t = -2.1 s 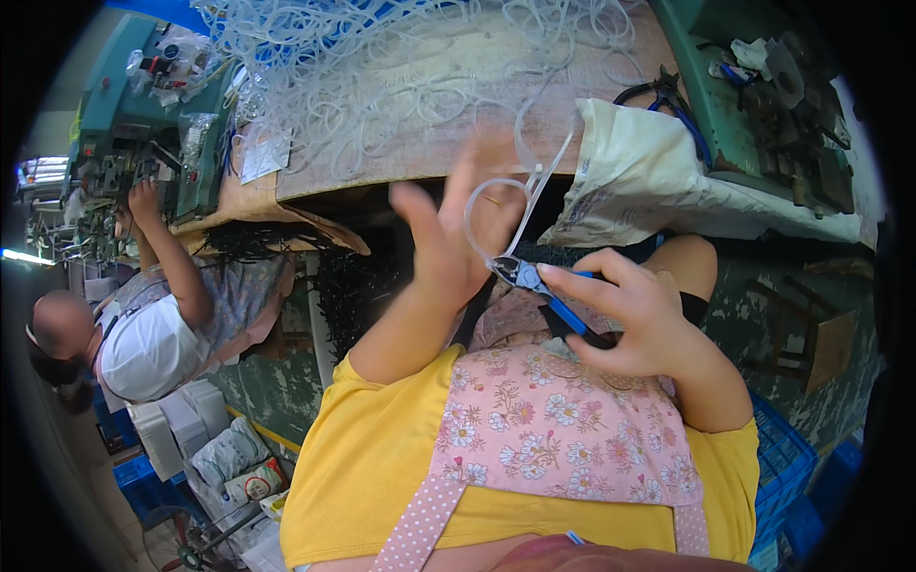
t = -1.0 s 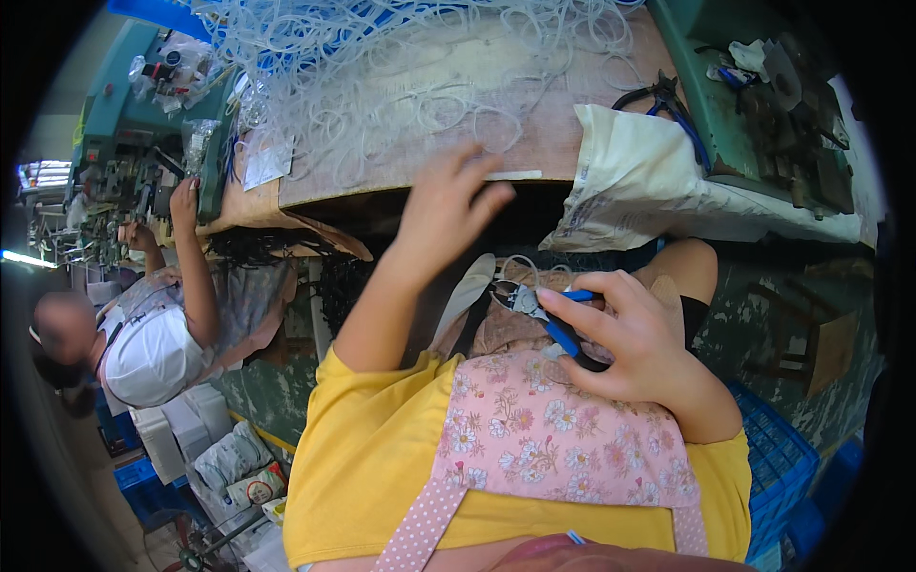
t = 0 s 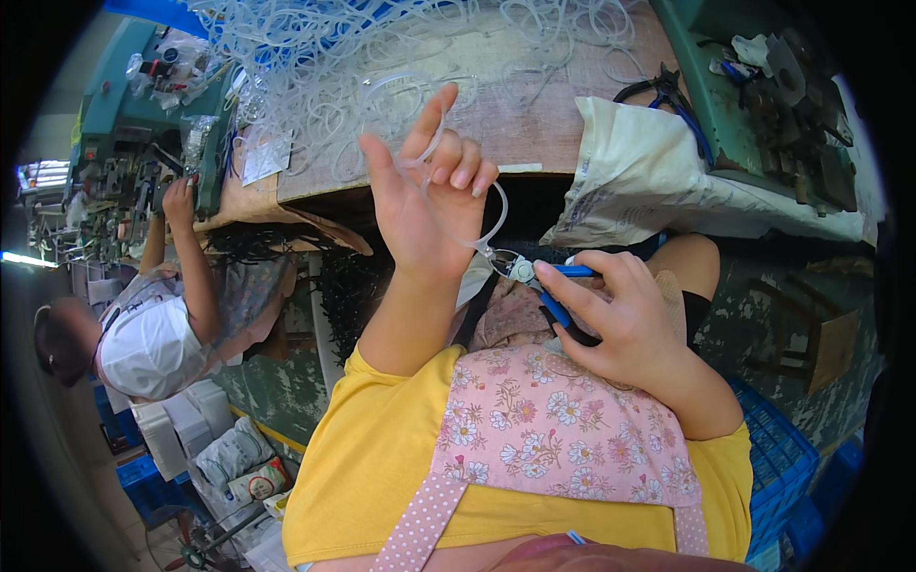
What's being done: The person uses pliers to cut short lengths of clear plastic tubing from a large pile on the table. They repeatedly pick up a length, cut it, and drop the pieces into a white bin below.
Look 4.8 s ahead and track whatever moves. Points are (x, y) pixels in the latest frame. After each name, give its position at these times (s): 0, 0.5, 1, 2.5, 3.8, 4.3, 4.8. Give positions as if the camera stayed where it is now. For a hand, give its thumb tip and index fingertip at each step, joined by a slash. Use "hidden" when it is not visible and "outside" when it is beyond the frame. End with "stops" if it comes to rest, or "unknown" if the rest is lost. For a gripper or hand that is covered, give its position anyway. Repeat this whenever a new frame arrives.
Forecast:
blue-handled cutting pliers: (545, 282) (541, 297) (593, 238) (539, 280) (605, 221) (607, 137) (602, 97)
clear plastic looped piece: (437, 164) (490, 194) (430, 162) (502, 167) hidden hidden hidden
clear plastic looped piece: hidden hidden hidden hidden (405, 71) (438, 76) (518, 159)
left hand: (348, 135)/(451, 85) (427, 134)/(526, 130) (435, 220)/(412, 131) (465, 186)/(506, 129) (384, 62)/(390, 48) (420, 49)/(456, 38) (462, 121)/(513, 102)
right hand: (569, 322)/(541, 272) (576, 331)/(532, 287) (589, 322)/(587, 206) (574, 317)/(544, 273) (601, 272)/(605, 203) (584, 168)/(583, 135) (578, 130)/(575, 111)

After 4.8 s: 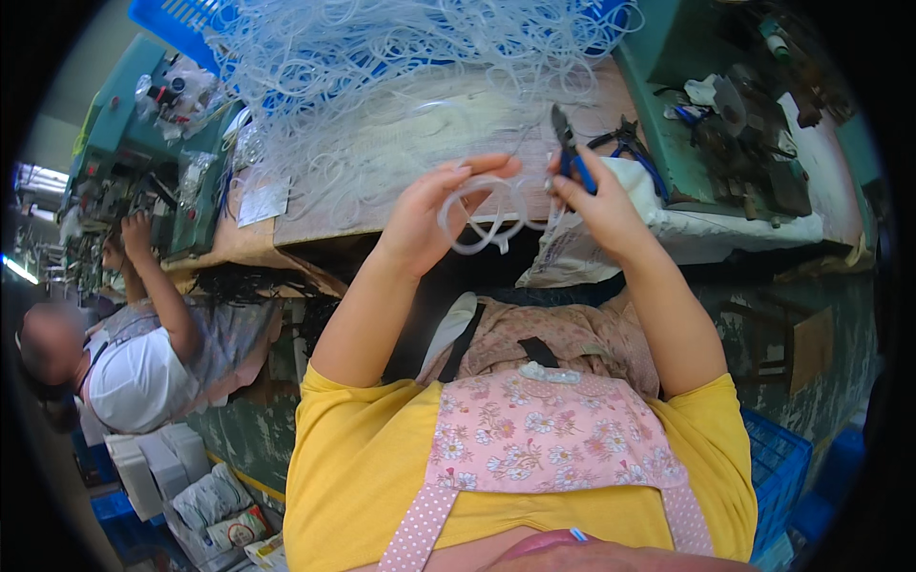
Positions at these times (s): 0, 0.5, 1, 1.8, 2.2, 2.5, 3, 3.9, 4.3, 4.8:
blue-handled cutting pliers: (571, 152) (603, 112) (546, 182) (529, 209) (537, 288) (522, 303) (519, 297) (549, 318) (533, 286) (521, 311)
clear plastic looped piece: (501, 209) (481, 173) (509, 224) (487, 211) (428, 202) (412, 212) (435, 203) (506, 238) (426, 215) (425, 218)
left hand: (457, 176)/(498, 160) (441, 183)/(463, 208) (510, 234)/(524, 179) (509, 237)/(453, 177) (409, 228)/(423, 160) (401, 254)/(396, 170) (415, 233)/(438, 160) (464, 287)/(431, 180) (393, 219)/(411, 164) (385, 225)/(400, 166)
right hand: (551, 181)/(548, 166) (582, 119)/(585, 99) (561, 188)/(549, 164) (510, 231)/(502, 215) (551, 329)/(535, 271) (545, 336)/(516, 291) (554, 325)/(517, 290) (572, 371)/(533, 299) (553, 326)/(531, 266) (549, 344)/(513, 297)

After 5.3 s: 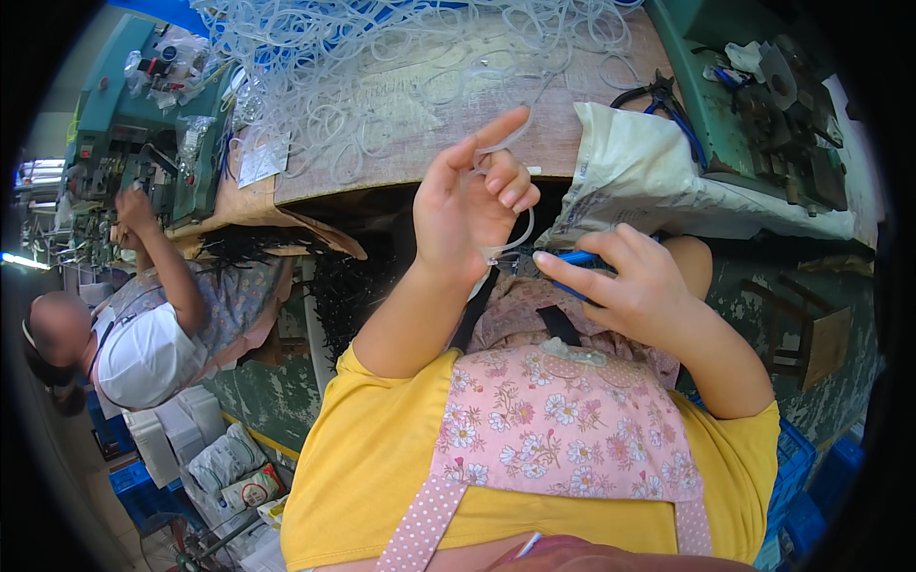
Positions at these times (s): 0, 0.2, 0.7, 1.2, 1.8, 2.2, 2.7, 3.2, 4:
blue-handled cutting pliers: (551, 269) (587, 251) (562, 298) (579, 279) (601, 183) (619, 242) (584, 247) (551, 269) (582, 258)
clear plastic looped piece: hidden hidden hidden (466, 83) (510, 148) (590, 187) (440, 154) (437, 163) (513, 153)
left hand: (463, 138)/(523, 109) (462, 137)/(522, 110) (490, 121)/(481, 83) (470, 92)/(472, 79) (483, 161)/(502, 146) (518, 173)/(502, 135) (410, 174)/(429, 113) (410, 201)/(410, 121) (475, 149)/(533, 116)
right hand: (588, 290)/(546, 261) (586, 293)/(572, 223) (577, 332)/(549, 279) (583, 319)/(575, 249) (566, 211)/(563, 166) (587, 246)/(588, 214) (578, 293)/(592, 203) (575, 316)/(546, 257) (592, 301)/(575, 238)

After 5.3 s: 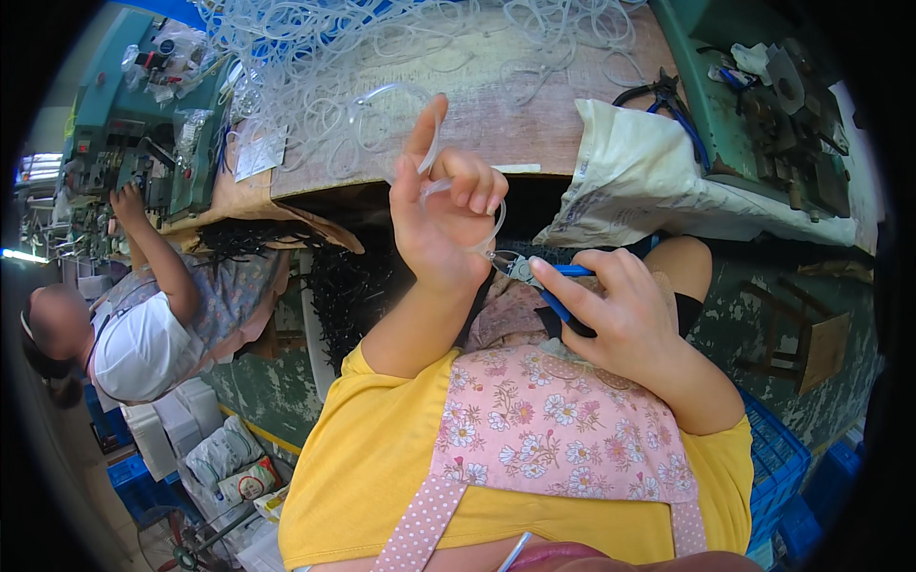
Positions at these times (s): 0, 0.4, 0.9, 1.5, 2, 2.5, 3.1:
blue-handled cutting pliers: (542, 279) (548, 277) (575, 293) (554, 293) (594, 184) (532, 199) (571, 214)
clear plastic looped piece: (434, 169) (507, 173) (571, 218) hidden hidden hidden hidden
clear plastic looped piece: hidden hidden hidden (400, 110) (476, 104) (508, 111) (497, 173)
left hand: (385, 159)/(437, 98) (476, 127)/(544, 115) (530, 204)/(523, 155) (397, 98)/(415, 76) (473, 110)/(465, 53) (446, 100)/(463, 91) (478, 148)/(503, 129)
right hand: (575, 318)/(537, 267) (583, 304)/(544, 268) (580, 327)/(563, 276) (566, 329)/(547, 274) (592, 251)/(567, 175) (542, 240)/(548, 170) (559, 269)/(544, 204)

